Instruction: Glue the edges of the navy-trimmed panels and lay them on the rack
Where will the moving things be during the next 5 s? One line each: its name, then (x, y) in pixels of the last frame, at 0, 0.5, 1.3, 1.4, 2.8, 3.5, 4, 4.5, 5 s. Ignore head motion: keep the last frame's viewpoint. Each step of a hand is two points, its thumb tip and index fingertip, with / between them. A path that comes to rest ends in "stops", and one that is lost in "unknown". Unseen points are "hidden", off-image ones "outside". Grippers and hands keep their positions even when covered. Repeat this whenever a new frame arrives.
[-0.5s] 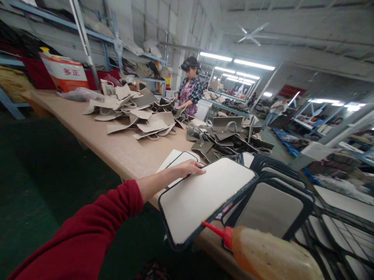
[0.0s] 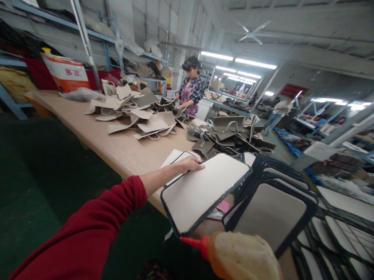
navy-trimmed white panel: (203, 192) (198, 197) (198, 208) (197, 209) (211, 198) (203, 199) (203, 198) (207, 201) (206, 222)
glue bottle with red nozzle: hidden outside (373, 240) (367, 241) (258, 232) (240, 229) (251, 224) (310, 243) outside
left hand: (209, 171)/(205, 171) (205, 177)/(209, 175) (204, 189)/(211, 188) (203, 189)/(210, 188) (216, 179)/(217, 173) (208, 178)/(210, 172) (205, 175)/(210, 173) (213, 182)/(217, 180) (219, 193)/(222, 197)

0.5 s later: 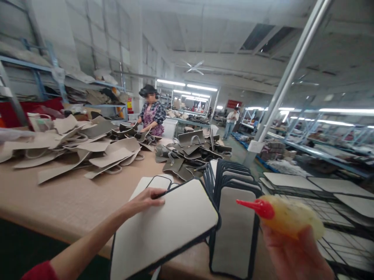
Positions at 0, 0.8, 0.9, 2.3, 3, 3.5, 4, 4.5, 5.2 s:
navy-trimmed white panel: (164, 229) (162, 245) (162, 246) (178, 224) (171, 229) (170, 228) (175, 229) (168, 259) (171, 263)
glue bottle with red nozzle: (286, 218) (278, 209) (277, 212) (222, 240) (208, 245) (215, 235) (253, 231) (295, 225) (291, 230)
left hand: (167, 204)/(173, 199) (164, 219)/(174, 213) (165, 219)/(174, 213) (179, 201)/(181, 194) (172, 203)/(175, 195) (169, 201)/(175, 196) (178, 205)/(183, 201) (178, 218)/(183, 220) (179, 219)/(186, 219)
right hand: (304, 221)/(289, 204) (294, 216)/(284, 194) (290, 220)/(282, 197) (235, 234)/(248, 219) (218, 239)/(232, 220) (217, 244)/(231, 222) unknown

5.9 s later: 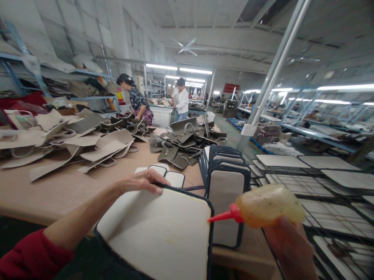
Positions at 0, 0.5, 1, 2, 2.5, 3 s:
navy-trimmed white panel: (155, 233) (156, 234) (155, 226) (176, 201) (177, 197) (178, 197)
glue bottle with red nozzle: (266, 206) (262, 209) (256, 213) (248, 192) hidden hidden
left hand: (163, 194)/(171, 196) (160, 193)/(169, 194) (158, 190)/(166, 189) (169, 181)/(169, 178) (171, 174)/(173, 174) (176, 172)/(176, 172)
right hand: (280, 211)/(274, 193) (276, 214)/(271, 196) (269, 217)/(267, 206) (255, 195)/(260, 185) unknown

